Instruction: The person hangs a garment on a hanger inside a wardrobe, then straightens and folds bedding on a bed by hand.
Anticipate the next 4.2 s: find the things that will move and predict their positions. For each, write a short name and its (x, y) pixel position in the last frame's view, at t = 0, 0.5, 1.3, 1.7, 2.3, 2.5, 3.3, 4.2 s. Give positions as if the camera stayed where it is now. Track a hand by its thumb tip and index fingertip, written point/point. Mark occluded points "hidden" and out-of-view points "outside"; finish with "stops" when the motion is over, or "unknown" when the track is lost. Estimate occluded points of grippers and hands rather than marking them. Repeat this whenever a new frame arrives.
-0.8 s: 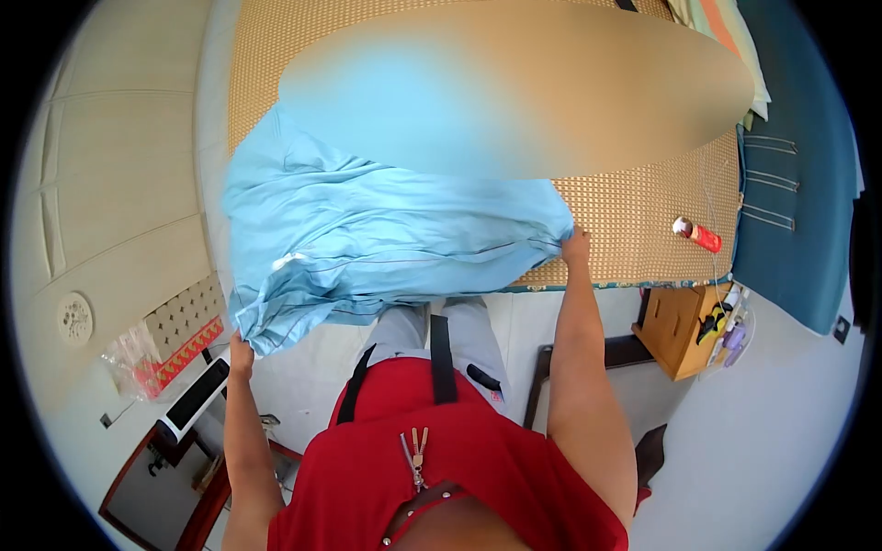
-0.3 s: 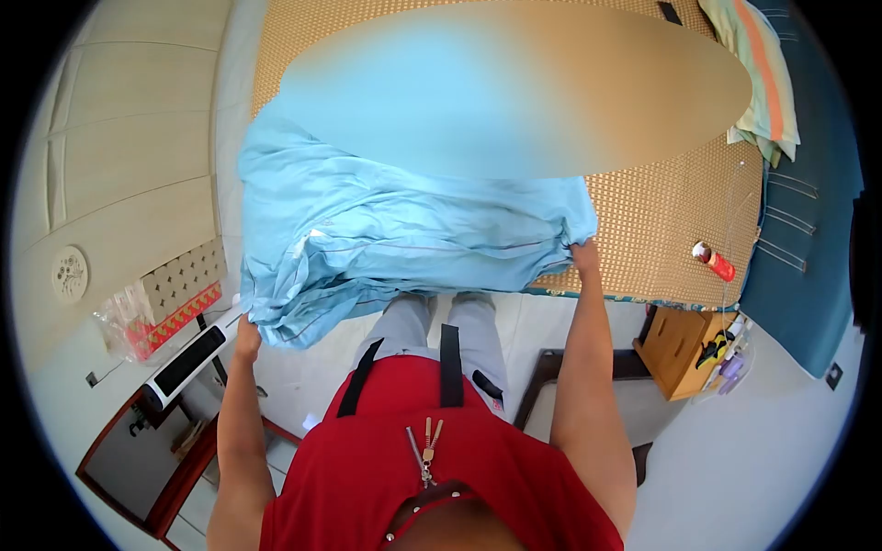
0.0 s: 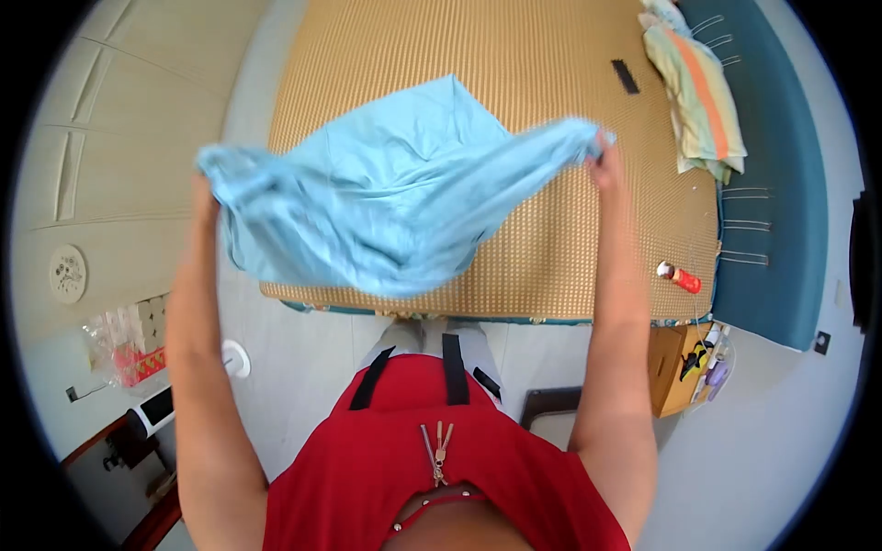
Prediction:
light blue duvet cover: (393, 193) (368, 110) (460, 214) (471, 215) (479, 219) (477, 207) (560, 77) (497, 154)
left hand: (209, 172)/(215, 165) (93, 178)/(101, 176) (310, 269)/(310, 268) (302, 272)/(292, 253) (276, 308)/(278, 301) (308, 224)/(303, 216) outside (424, 243)/(430, 255)
right hand: (601, 138)/(592, 137) (803, 213)/(797, 204) (649, 313)/(655, 305) (653, 324)/(658, 317) (610, 382)/(609, 381) (631, 300)/(625, 300) (754, 345)/(754, 328) (418, 267)/(418, 272)

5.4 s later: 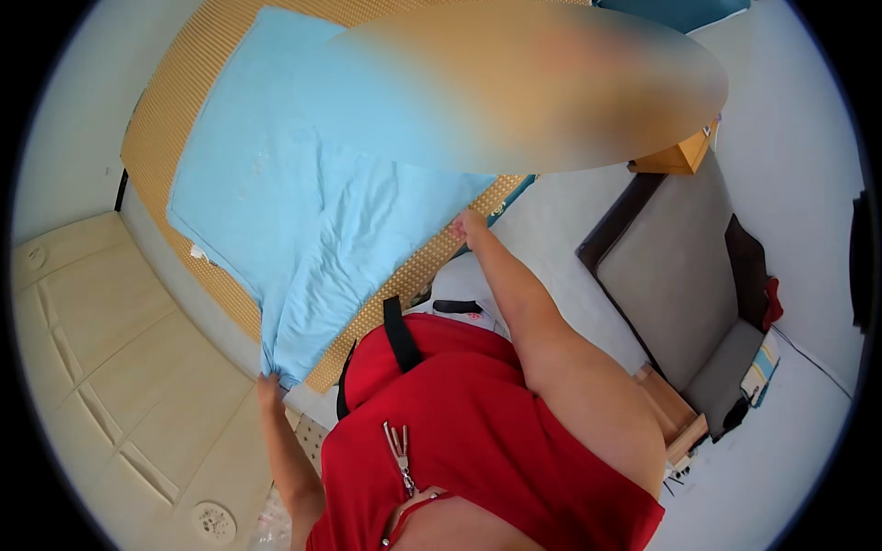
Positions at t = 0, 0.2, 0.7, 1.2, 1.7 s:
light blue duvet cover: (314, 179) (318, 171) (332, 164) (347, 175) (349, 199)
left hand: (275, 375)/(275, 368) (284, 371)/(282, 362) (291, 370)/(290, 360) (271, 387)/(272, 385) (296, 392)/(295, 390)
right hand: (459, 211)/(455, 214) (471, 199)/(469, 202) (481, 166)/(478, 170) (529, 154)/(518, 154) (548, 146)/(538, 149)

